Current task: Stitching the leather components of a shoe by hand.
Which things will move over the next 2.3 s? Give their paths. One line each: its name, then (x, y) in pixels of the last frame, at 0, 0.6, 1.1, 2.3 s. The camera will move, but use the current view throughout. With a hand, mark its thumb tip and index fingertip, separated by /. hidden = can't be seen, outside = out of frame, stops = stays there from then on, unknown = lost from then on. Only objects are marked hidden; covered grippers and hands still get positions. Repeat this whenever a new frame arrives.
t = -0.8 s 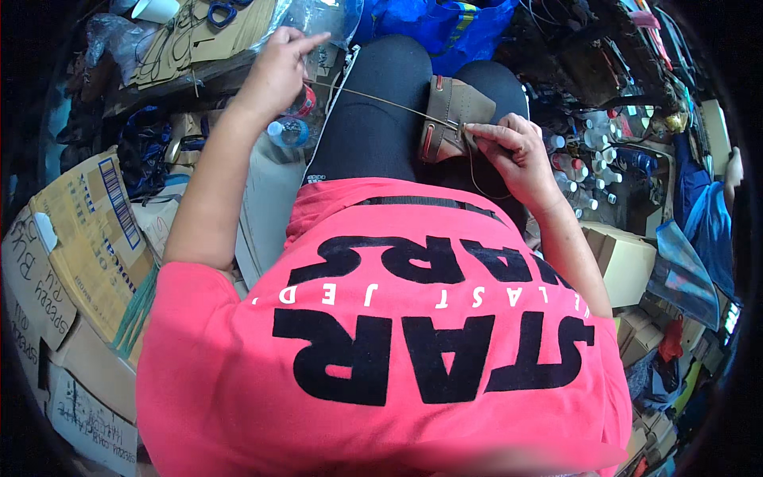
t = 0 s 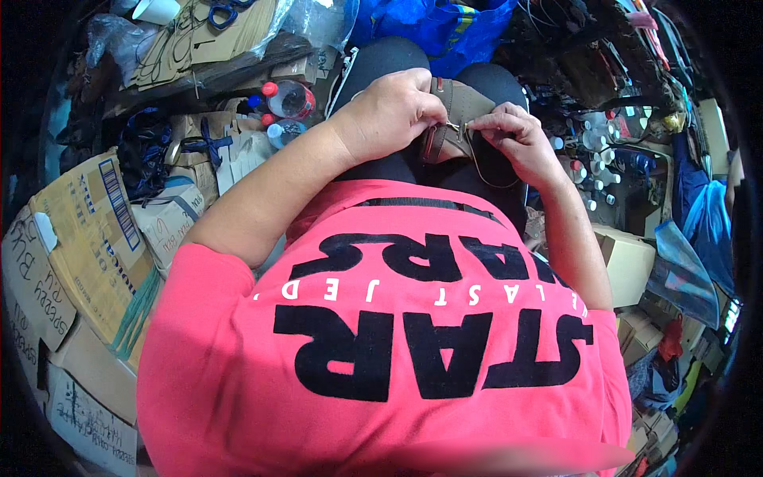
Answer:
tan stitching thread: (453, 126) (454, 126) (457, 128) (424, 114)
left hand: (434, 122)/(443, 117) (434, 122)/(444, 119) (436, 129)/(448, 125) (397, 113)/(398, 104)

